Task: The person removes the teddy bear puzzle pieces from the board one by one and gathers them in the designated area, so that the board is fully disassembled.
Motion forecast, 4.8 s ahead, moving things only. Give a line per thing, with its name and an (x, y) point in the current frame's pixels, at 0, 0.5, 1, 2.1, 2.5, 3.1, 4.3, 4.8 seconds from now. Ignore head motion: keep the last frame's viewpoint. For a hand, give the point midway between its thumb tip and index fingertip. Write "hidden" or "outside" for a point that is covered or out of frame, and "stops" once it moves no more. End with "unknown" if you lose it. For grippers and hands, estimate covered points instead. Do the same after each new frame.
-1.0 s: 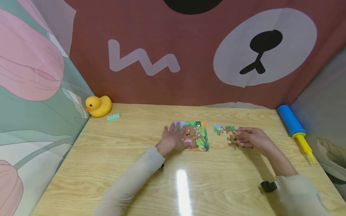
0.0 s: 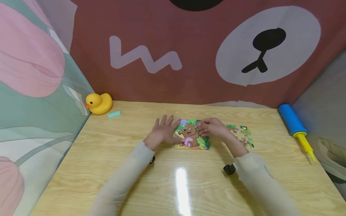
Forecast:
puzzle edge piece with bear paw: (181, 134) (181, 134) (181, 134) (181, 133) (182, 132) (203, 131) (222, 137) (222, 138)
right hand: (200, 125) (188, 128) (187, 129) (187, 128) (189, 128) (208, 128) (229, 133) (230, 133)

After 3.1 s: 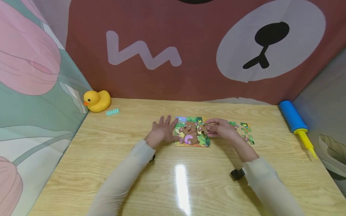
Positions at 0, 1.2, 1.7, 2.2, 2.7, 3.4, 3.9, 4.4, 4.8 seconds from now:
puzzle edge piece with bear paw: (203, 128) (222, 135) stops
right hand: (208, 126) (230, 130) (230, 130) (232, 129) (225, 128) (210, 129) (207, 130) stops

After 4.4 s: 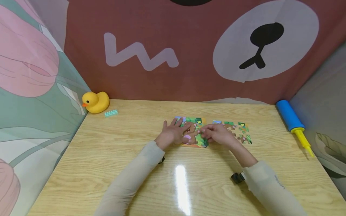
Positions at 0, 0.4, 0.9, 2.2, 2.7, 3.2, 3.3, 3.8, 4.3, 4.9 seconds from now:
green leafy corner puzzle piece: (201, 142) (201, 142) (202, 141) (200, 139) (211, 135) (232, 139) (236, 141) (249, 149) stops
right hand: (204, 130) (203, 130) (204, 131) (202, 132) (213, 130) (236, 133) (239, 134) (252, 143) (255, 145) (258, 145)

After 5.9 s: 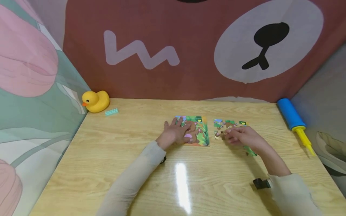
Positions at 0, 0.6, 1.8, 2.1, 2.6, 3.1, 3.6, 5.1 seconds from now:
brown and pink puzzle piece: (191, 140) (191, 140) (191, 140) (191, 138) (192, 138) (212, 138) (224, 141) (237, 150)
left hand: (193, 130) (193, 131) (185, 130) (185, 130) unknown
right hand: (228, 132) (201, 133) (198, 132) (197, 134) (199, 133) (217, 134) (231, 137) (247, 142)

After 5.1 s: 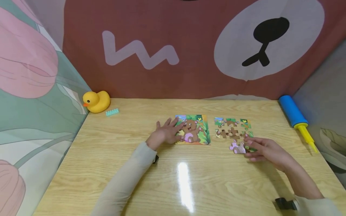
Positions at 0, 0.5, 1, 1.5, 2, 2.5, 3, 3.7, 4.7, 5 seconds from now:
yellow corner puzzle piece with bear foot: (182, 139) (182, 139) (182, 139) (182, 139) (182, 139) (182, 139) (182, 139) (182, 137) (186, 135) (197, 131)
right hand: (248, 140) (253, 138) (249, 142) (239, 135) (202, 125) (193, 126) (192, 126) (186, 129) (188, 127) (200, 125)

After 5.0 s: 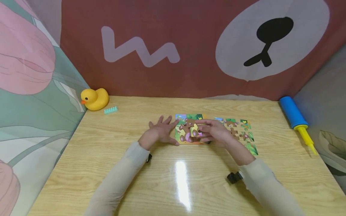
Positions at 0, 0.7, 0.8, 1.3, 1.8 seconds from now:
yellow corner puzzle piece with bear foot: (197, 131) (218, 139) (219, 141) (221, 146) (222, 147)
right hand: (199, 125) (221, 132) (222, 134) (224, 139) (226, 138)

